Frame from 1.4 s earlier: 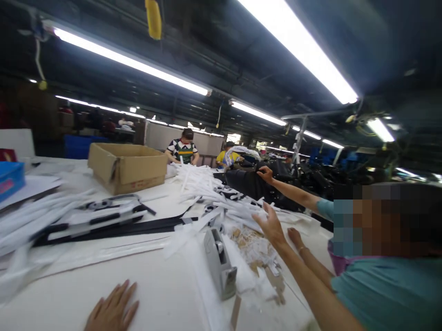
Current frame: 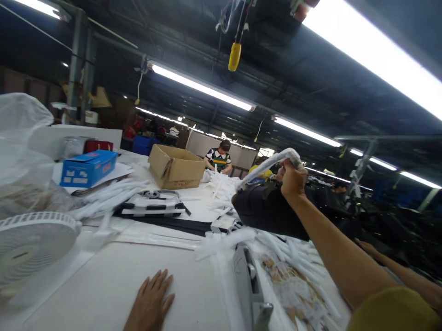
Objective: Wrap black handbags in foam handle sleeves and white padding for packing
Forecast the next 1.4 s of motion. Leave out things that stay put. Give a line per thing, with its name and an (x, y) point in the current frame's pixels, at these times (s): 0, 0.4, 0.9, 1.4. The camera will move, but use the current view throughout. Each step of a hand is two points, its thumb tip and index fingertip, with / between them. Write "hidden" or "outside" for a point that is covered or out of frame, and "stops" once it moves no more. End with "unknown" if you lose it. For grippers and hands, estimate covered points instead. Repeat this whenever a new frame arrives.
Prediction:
black handbag with wrapped handle: hidden (170, 288) (167, 325) (180, 306)
left hand: (169, 294)/(173, 277) (140, 287)/(143, 274) (147, 271)/(163, 266) (185, 311)/(188, 294)

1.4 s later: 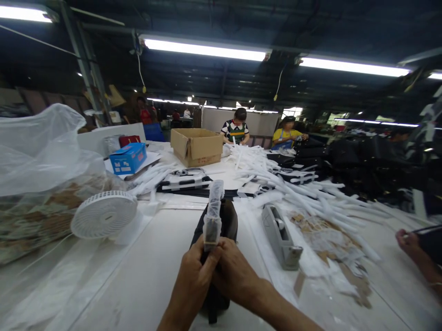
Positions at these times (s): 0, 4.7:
black handbag with wrapped handle: (215, 244) (220, 254)
left hand: (219, 246)/(220, 236) (208, 295)/(190, 258)
right hand: (206, 264)/(201, 252) (235, 217)/(234, 220)

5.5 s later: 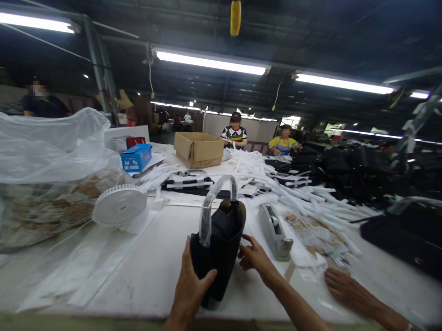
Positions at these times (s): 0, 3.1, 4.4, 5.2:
black handbag with wrapped handle: (218, 244) (213, 229) stops
white foam strap sleeve: hidden (297, 251) (193, 285) (188, 307)
right hand: (238, 244)/(241, 236) (305, 249)/(308, 255) (205, 288)/(206, 281) (209, 260)/(206, 267)

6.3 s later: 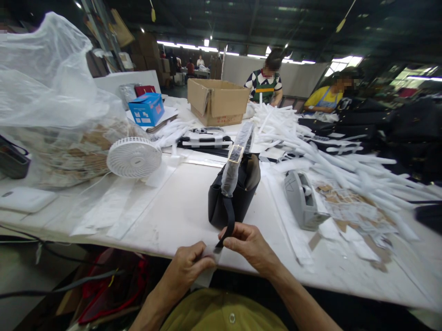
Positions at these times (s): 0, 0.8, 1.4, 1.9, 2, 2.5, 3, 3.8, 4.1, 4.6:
black handbag with wrapped handle: (233, 192) (233, 193) (232, 194) (234, 192) (234, 192) (234, 187) (230, 186) stops
white foam strap sleeve: (209, 264) (217, 257) (226, 242) (223, 222) (223, 221) (221, 227) (222, 225) (217, 225) (217, 224) (221, 218)
left hand: (212, 260)/(208, 268) (216, 231)/(215, 240) (218, 234)/(221, 240) (216, 200)/(218, 205) (215, 197)/(217, 202) (216, 192)/(217, 195) (218, 200)/(215, 208) (214, 203)/(214, 208) (211, 208)/(216, 201) (213, 215)/(220, 202)
right hand: (223, 242)/(222, 238) (233, 221)/(225, 222) (229, 219)/(229, 226) (239, 222)/(235, 224) (238, 225)/(234, 228) (224, 203)/(221, 211) (219, 197)/(222, 208) (216, 196)/(222, 209) stops

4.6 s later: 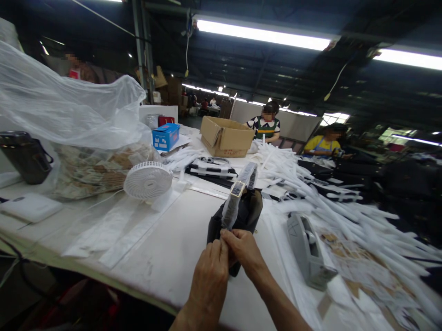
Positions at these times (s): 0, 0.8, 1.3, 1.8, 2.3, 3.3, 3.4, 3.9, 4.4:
white foam strap sleeve: (224, 257) (223, 265) (221, 274) (222, 259) (223, 243) (224, 250) (224, 252) (225, 255) (224, 292)
right hand: (221, 230)/(226, 244) (226, 228)/(233, 246) (229, 229)/(232, 251) (301, 238)/(294, 246) (327, 252)/(325, 261) (262, 265)/(263, 275) (241, 258)/(243, 268) (229, 241)/(234, 251) (230, 248)/(231, 252)

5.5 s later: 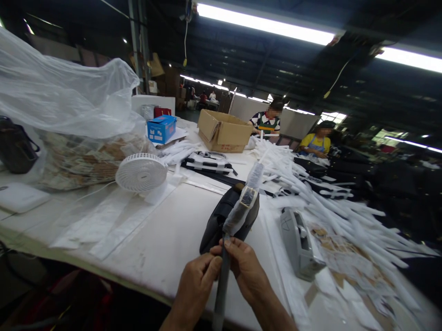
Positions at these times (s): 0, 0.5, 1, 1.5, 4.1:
white foam strap sleeve: (222, 285) (225, 286) (225, 284) (214, 282) (218, 258)
left hand: (222, 256)/(221, 275) (216, 242)/(214, 252) (218, 242)/(216, 252) (216, 246)/(214, 252) unknown
right hand: (226, 240)/(222, 244) (225, 239)/(220, 241) (219, 247)/(220, 250) (219, 254)/(219, 249) (267, 226)/(263, 209)

